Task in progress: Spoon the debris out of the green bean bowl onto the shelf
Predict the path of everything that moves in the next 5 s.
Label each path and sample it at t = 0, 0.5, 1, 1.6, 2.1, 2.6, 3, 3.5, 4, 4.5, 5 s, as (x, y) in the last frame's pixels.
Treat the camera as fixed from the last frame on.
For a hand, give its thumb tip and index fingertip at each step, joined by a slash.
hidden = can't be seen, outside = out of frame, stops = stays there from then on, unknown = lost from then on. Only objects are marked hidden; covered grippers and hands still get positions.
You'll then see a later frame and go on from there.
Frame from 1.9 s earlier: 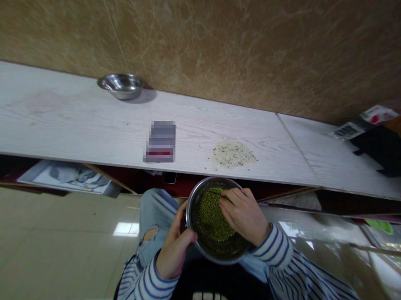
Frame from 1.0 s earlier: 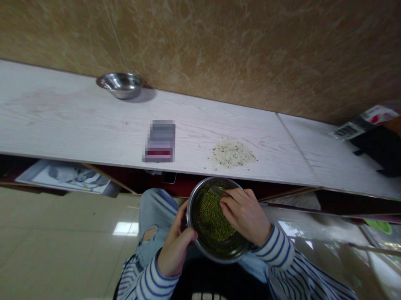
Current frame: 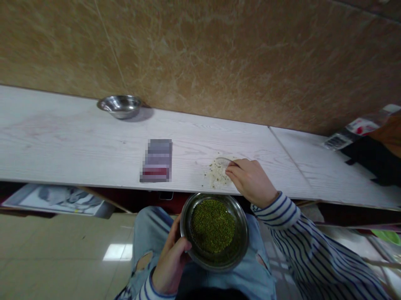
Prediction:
steel bowl of green mung beans: (214, 232) (213, 228) (203, 223) (204, 222) (208, 222) (214, 222) (214, 221) (212, 221) (216, 221) (219, 222) (219, 222)
clear plastic spoon: (228, 162) (230, 157) (213, 185) (225, 187) (223, 181) (238, 158) (234, 147) (227, 152) (229, 161) (227, 167) (232, 173)
left hand: (190, 240)/(186, 214) (189, 237)/(185, 211) (180, 235)/(173, 209) (181, 232)/(174, 207) (186, 230)/(179, 206) (192, 228)/(184, 204) (192, 228)/(185, 205) (191, 225)/(183, 204) (195, 227)/(188, 203) (197, 229)/(189, 204) (199, 229)/(190, 205)
right hand: (228, 172)/(226, 173) (235, 168)/(227, 167) (220, 194)/(211, 181) (232, 193)/(226, 183) (229, 184)/(223, 177) (243, 163)/(238, 158) (239, 149)/(236, 146) (231, 154)/(228, 153) (235, 163)/(229, 162) (234, 170)/(228, 168) (237, 177)/(232, 174)

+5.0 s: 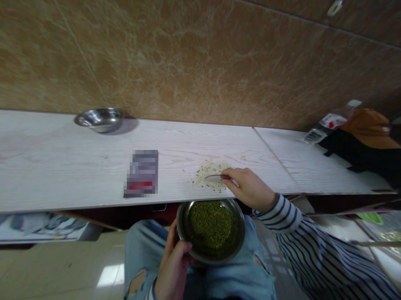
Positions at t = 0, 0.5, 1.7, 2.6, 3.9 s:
clear plastic spoon: (218, 178) (226, 187) (224, 184) (229, 192) (232, 194)
right hand: (223, 181)/(219, 178) (232, 189)/(226, 186) (230, 187)/(225, 183) (235, 195)/(230, 190) (239, 198)/(232, 193)

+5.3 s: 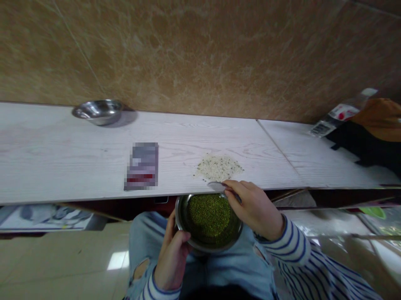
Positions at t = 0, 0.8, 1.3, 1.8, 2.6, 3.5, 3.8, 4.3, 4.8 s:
steel bowl of green mung beans: (209, 219) (203, 218) (202, 219) (202, 218) (202, 218) (218, 232) (219, 230) (222, 229) (224, 223)
clear plastic spoon: (221, 186) (216, 181) (214, 181) (217, 184) (213, 179) (253, 198) (267, 200) (256, 181) (230, 172)
left hand: (188, 231)/(180, 207) (182, 231)/(175, 206) (181, 230)/(174, 206) (181, 231)/(174, 206) (180, 231)/(172, 206) (197, 243)/(193, 222) (199, 236)/(194, 217) (201, 234)/(191, 216) (206, 229)/(193, 212)
right hand: (227, 192)/(221, 185) (221, 186)/(216, 177) (219, 186)/(214, 178) (224, 189)/(218, 180) (219, 185)/(214, 178) (261, 203)/(253, 196) (276, 204)/(268, 197) (263, 182)/(256, 180) (236, 171)/(229, 170)

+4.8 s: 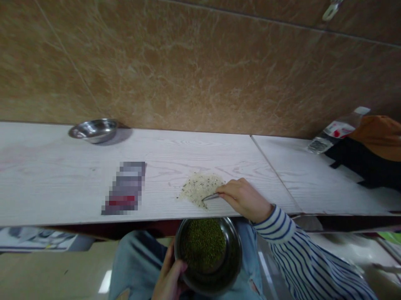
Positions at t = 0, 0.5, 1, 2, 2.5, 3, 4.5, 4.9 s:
steel bowl of green mung beans: (208, 253) (211, 254) (215, 253) (220, 250) (226, 250) (229, 251) stops
clear plastic spoon: (215, 195) (216, 191) (214, 208) (235, 175) (227, 182) (234, 186) (238, 200) (243, 207)
left hand: (186, 261)/(178, 237) (188, 267)/(179, 237) (192, 267)/(183, 239) (200, 262)/(187, 233) (204, 264)/(195, 234) (207, 264)/(197, 234) stops
right hand: (221, 195)/(214, 193) (223, 190)/(215, 189) (220, 208)/(213, 205) (243, 179)/(237, 175) (233, 188)/(227, 182) (240, 190)/(232, 183) (244, 206)/(236, 197) (250, 213)/(242, 205)

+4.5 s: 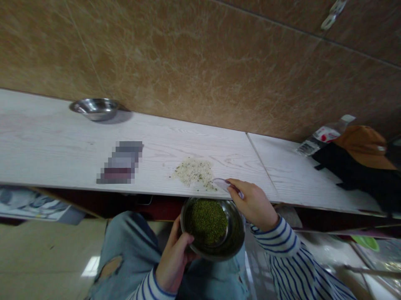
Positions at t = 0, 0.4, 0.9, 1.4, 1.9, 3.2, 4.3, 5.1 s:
steel bowl of green mung beans: (213, 227) (212, 226) (210, 227) (204, 226) (202, 226) (208, 227) stops
clear plastic spoon: (225, 183) (229, 190) (222, 192) (211, 190) (216, 194) (213, 173) (224, 180) (231, 189)
left hand: (193, 234)/(185, 212) (193, 235)/(184, 213) (191, 234)/(183, 213) (186, 234)/(178, 211) (183, 234)/(175, 210) (189, 235)/(180, 213) (192, 236)/(184, 213) (192, 237)/(184, 213)
right hand: (230, 188)/(224, 181) (235, 194)/(228, 188) (228, 197)/(222, 190) (216, 194)/(210, 187) (223, 198)/(216, 193) (219, 174)/(212, 171) (230, 183)/(224, 178) (237, 192)/(230, 187)

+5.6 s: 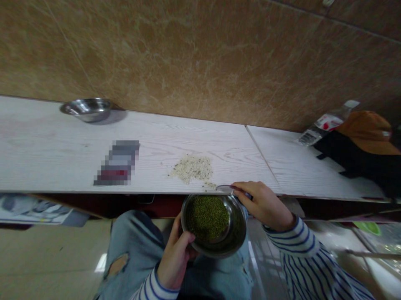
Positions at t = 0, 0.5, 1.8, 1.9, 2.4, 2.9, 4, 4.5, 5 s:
clear plastic spoon: (230, 189) (221, 186) (221, 172) (227, 171) (223, 178) (222, 183) (225, 184) stops
right hand: (235, 191)/(228, 188) (227, 190)/(220, 187) (227, 174)/(220, 171) (231, 172)/(225, 169) (228, 181)/(222, 178) (227, 185)/(220, 182) (231, 188)/(225, 185) (232, 190)/(226, 187) (233, 186)/(227, 183)

